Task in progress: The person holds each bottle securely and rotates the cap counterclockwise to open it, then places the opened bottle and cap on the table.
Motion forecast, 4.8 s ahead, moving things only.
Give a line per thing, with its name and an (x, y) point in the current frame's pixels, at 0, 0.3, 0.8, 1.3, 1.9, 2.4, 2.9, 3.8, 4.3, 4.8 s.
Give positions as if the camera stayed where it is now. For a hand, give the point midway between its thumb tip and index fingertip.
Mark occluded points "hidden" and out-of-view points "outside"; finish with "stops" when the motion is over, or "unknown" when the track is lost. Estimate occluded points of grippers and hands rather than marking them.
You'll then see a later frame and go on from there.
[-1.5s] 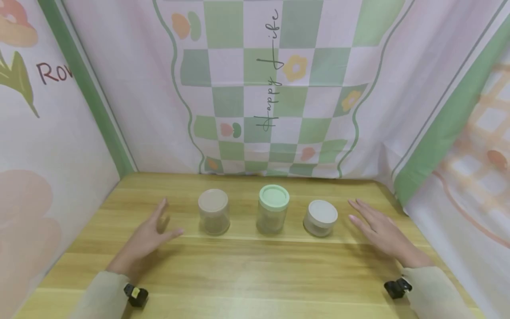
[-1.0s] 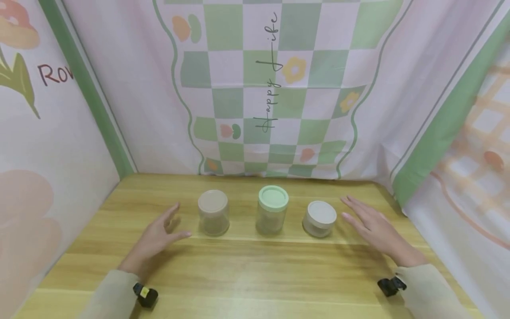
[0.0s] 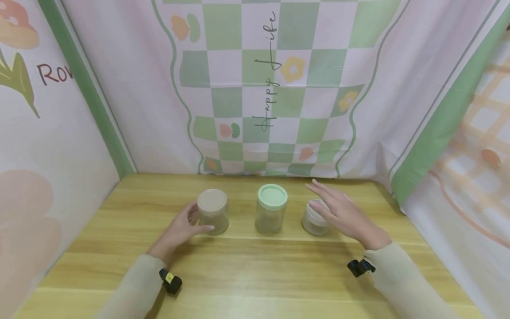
right hand: (320, 194) (303, 190) (273, 188) (244, 192) (221, 200) (215, 198) stops

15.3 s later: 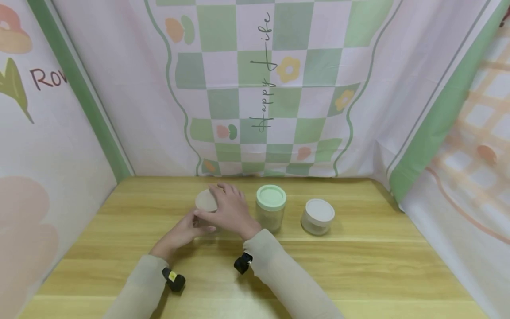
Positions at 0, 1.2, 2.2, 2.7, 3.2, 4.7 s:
beige jar lid: (209, 201) (209, 198) (209, 196) (212, 201) (213, 211) (207, 259)
right hand: (212, 197) (215, 195) (211, 190) (217, 197) (218, 209) (219, 262)

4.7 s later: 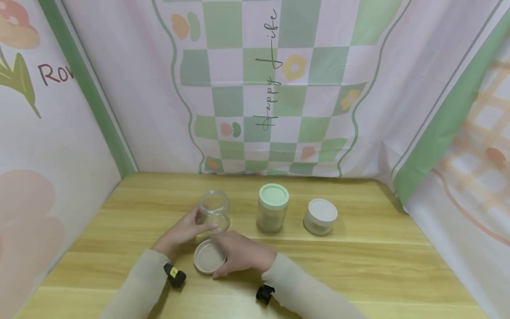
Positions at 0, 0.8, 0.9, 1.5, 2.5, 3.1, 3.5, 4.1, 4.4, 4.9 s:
left hand: (223, 212) (221, 213) (221, 213) (219, 203) (259, 202) (274, 206) (280, 209) stops
right hand: (221, 259) (223, 255) (224, 254) (237, 236) (273, 199) (278, 194) stops

